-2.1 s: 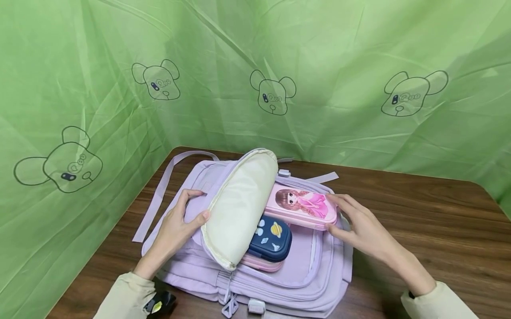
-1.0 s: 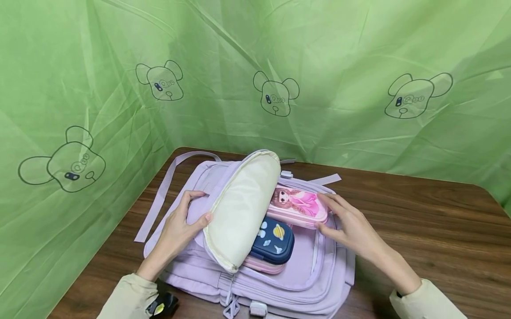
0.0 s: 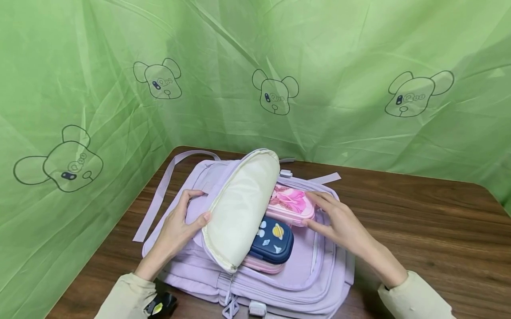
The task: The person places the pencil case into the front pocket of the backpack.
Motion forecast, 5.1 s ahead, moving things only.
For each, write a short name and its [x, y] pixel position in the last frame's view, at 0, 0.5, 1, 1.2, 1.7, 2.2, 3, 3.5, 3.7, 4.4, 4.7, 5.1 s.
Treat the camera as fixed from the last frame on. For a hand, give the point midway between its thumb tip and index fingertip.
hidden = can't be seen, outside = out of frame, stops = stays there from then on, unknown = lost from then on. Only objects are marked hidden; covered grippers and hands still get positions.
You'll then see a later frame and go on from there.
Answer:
pink pencil case with cartoon girl: [290, 205] [288, 205] [285, 204] [283, 203] [282, 200] stops
right hand: [305, 209] [301, 207] [294, 206] [291, 205] [286, 205] [283, 203] [299, 202] [339, 214] [346, 223] [346, 234] [346, 235] unknown

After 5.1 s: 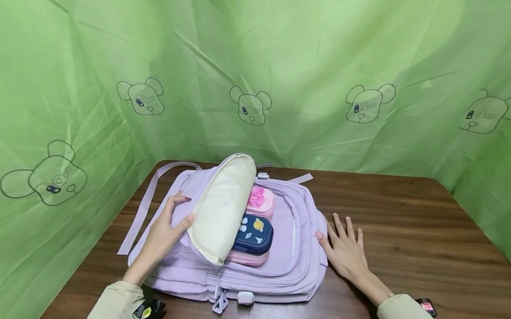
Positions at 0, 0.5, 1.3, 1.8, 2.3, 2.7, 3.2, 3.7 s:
lilac backpack with pocket flap: [221, 217] [221, 217] [221, 216] [223, 216] [225, 216] [227, 216] [230, 218] [234, 218]
left hand: [188, 209] [187, 208] [181, 201] [190, 200] [200, 203] [204, 204] [209, 207] [213, 206]

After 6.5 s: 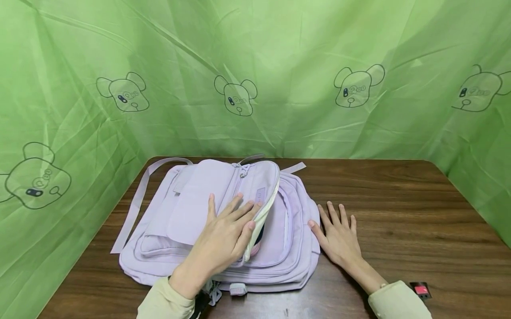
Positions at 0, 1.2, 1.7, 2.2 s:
left hand: [255, 215] [270, 228] [273, 231] [275, 234]

